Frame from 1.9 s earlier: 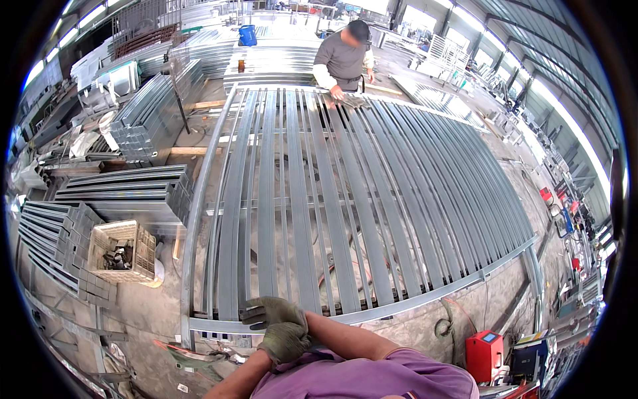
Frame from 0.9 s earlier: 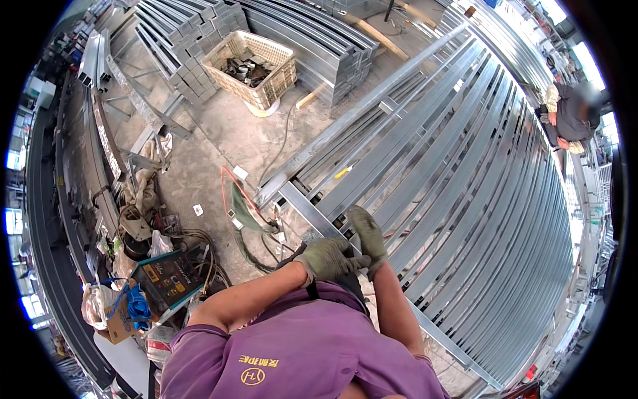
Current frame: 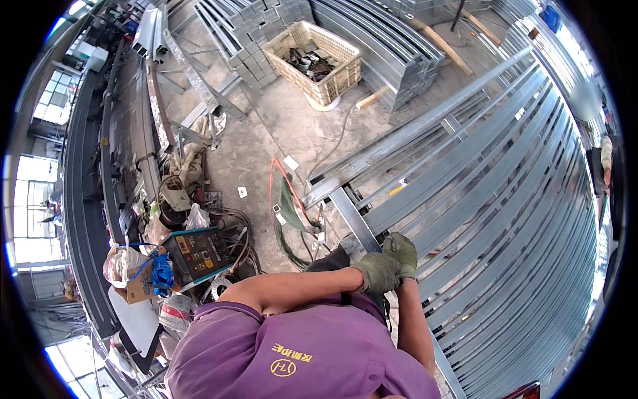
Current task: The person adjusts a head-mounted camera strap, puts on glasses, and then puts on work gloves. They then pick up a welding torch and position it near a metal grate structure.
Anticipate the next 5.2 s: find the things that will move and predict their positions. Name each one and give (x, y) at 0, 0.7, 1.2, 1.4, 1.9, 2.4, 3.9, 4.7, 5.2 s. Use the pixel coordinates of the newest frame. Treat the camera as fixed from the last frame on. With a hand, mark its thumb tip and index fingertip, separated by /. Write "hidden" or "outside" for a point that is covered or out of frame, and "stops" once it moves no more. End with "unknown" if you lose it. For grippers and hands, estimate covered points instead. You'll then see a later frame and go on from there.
silver welding torch: hidden hidden hidden hidden (310, 231) (332, 260) (516, 320) (523, 330) (487, 270)
green-sleeved torch cable bundle: (288, 206) (288, 206) (291, 207) (291, 194) (259, 221) (270, 293) (392, 320) (430, 335) (422, 319)
left hand: (398, 282)/(390, 279) (325, 194)/(308, 185) (297, 190)/(289, 192) (294, 191)/(289, 191) (255, 222)/(257, 218) (232, 272)/(240, 267) (364, 292)/(375, 297) (367, 223)/(347, 226) (354, 220)/(344, 223)
right hand: (387, 241)/(391, 238) (392, 246)/(394, 239) (391, 266)/(392, 262) (390, 266)/(391, 262) (371, 254)/(361, 258) (342, 253)/(322, 269) (505, 314)/(500, 306) (511, 326)/(507, 319) (468, 281)/(471, 271)

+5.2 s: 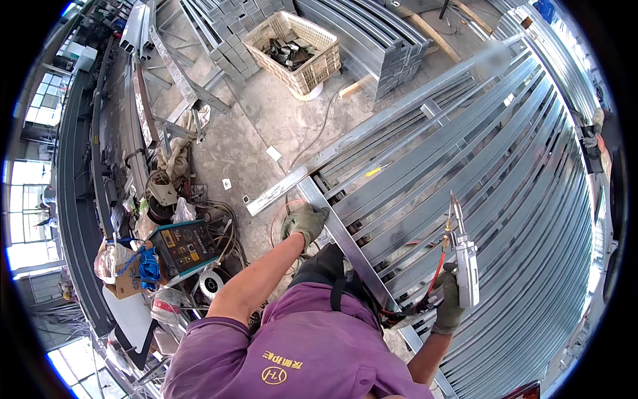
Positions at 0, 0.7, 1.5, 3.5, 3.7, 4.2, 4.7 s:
silver welding torch: (466, 267) (452, 261) (454, 273) (378, 199) (376, 198) (372, 199) (370, 201)
green-sleeved torch cable bundle: (397, 315) (397, 309) (401, 308) (416, 275) stops
left hand: (328, 210)/(318, 213) (369, 179)/(361, 162) (373, 168)/(364, 167) (370, 167)/(361, 120) stops
right hand: (446, 276)/(450, 266) (427, 271)/(431, 264) (428, 276)/(435, 269) (374, 228)/(371, 221) (373, 226)/(368, 219) (370, 226)/(366, 220) (366, 229)/(364, 219)

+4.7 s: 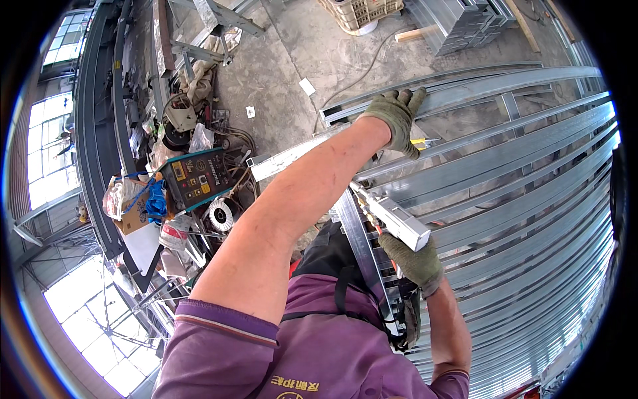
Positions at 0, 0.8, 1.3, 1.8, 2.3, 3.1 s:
right hand: (382, 242)/(384, 224) (381, 245)/(384, 226) (382, 247)/(385, 229) (384, 248)/(385, 230) (386, 253)/(388, 237) (387, 244)/(388, 228)

